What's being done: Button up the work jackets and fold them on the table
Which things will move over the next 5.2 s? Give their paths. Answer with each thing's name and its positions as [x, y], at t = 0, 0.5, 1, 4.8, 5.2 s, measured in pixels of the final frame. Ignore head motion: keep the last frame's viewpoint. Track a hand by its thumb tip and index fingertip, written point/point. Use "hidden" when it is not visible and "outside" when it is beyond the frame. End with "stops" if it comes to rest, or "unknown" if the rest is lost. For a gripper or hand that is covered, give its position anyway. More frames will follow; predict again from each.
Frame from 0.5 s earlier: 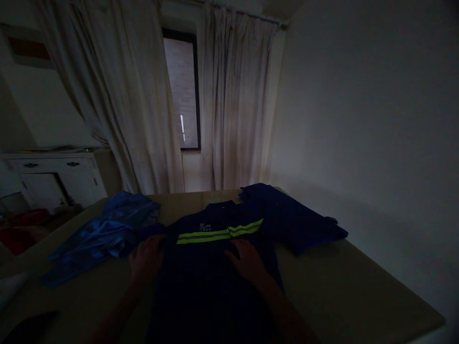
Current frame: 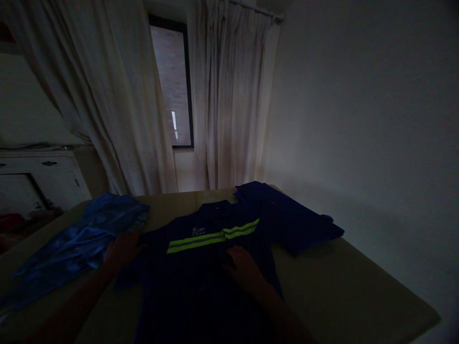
navy work jacket with neon reflective stripes: [207, 268] [182, 264] [193, 251] [207, 269] [205, 273]
right hand: [227, 267]/[224, 254] [231, 246]/[229, 239] [264, 236]/[267, 222] [291, 317]/[266, 285] [212, 299]/[219, 277]

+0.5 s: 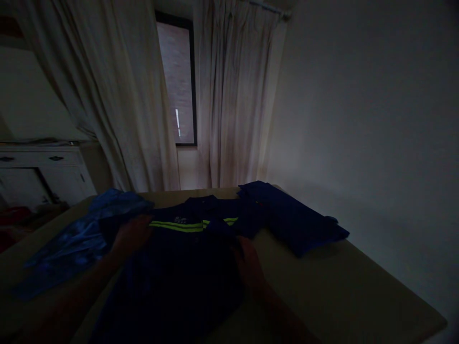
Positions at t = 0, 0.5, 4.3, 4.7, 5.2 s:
navy work jacket with neon reflective stripes: [186, 260] [196, 248] [211, 265] [209, 269] [210, 264]
left hand: [151, 227]/[152, 219] [184, 240]/[184, 225] outside/[197, 311] outside/[194, 327] unknown
right hand: [234, 244]/[232, 237] [268, 235]/[271, 222] [293, 315]/[269, 283] [217, 295]/[223, 274] [224, 259]/[219, 253]

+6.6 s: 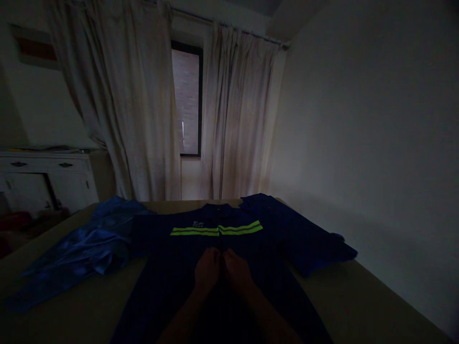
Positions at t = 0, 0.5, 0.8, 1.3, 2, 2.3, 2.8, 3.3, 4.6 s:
left hand: [217, 253]/[219, 256] [217, 251]/[221, 252] [216, 256]/[222, 252] [213, 244]/[219, 243] [215, 261]/[216, 263] [214, 260]/[216, 262] [214, 259]/[216, 260] [215, 269]/[219, 264] [233, 301]/[238, 286]
right hand: [224, 259]/[222, 261] [223, 256]/[223, 259] [224, 253]/[226, 254] [217, 262]/[216, 256] [219, 270]/[220, 269] [220, 265]/[220, 269] [219, 265]/[218, 269] [223, 278]/[221, 274] [254, 261]/[255, 252]

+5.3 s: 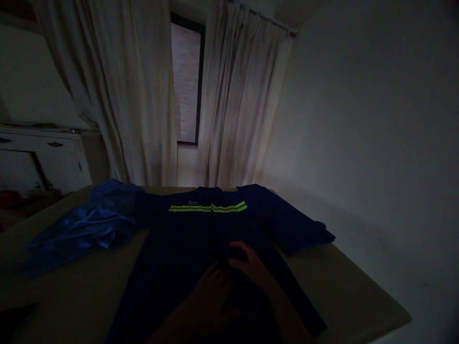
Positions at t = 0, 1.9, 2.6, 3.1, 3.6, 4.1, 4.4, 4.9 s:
right hand: [231, 261]/[230, 245] [227, 273]/[223, 249] [241, 247]/[239, 240] [236, 260]/[230, 252] [206, 245]/[210, 239] [215, 238]/[214, 239] stops

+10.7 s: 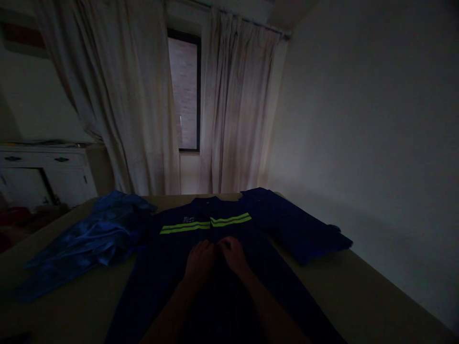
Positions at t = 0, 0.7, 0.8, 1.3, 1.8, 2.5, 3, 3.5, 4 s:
left hand: [212, 251]/[214, 250] [206, 251]/[210, 251] [207, 258]/[210, 257] [209, 265]/[215, 268] [208, 262]/[213, 267] [209, 265]/[213, 258] [211, 265]/[215, 266] [205, 318]/[210, 308] [212, 308]/[208, 318]
right hand: [220, 242]/[218, 244] [221, 260]/[220, 263] [221, 257]/[220, 260] [220, 262]/[216, 262] [219, 265]/[214, 264] [217, 262]/[215, 264] [219, 258]/[217, 262] [222, 297]/[232, 294] [219, 316]/[219, 311]

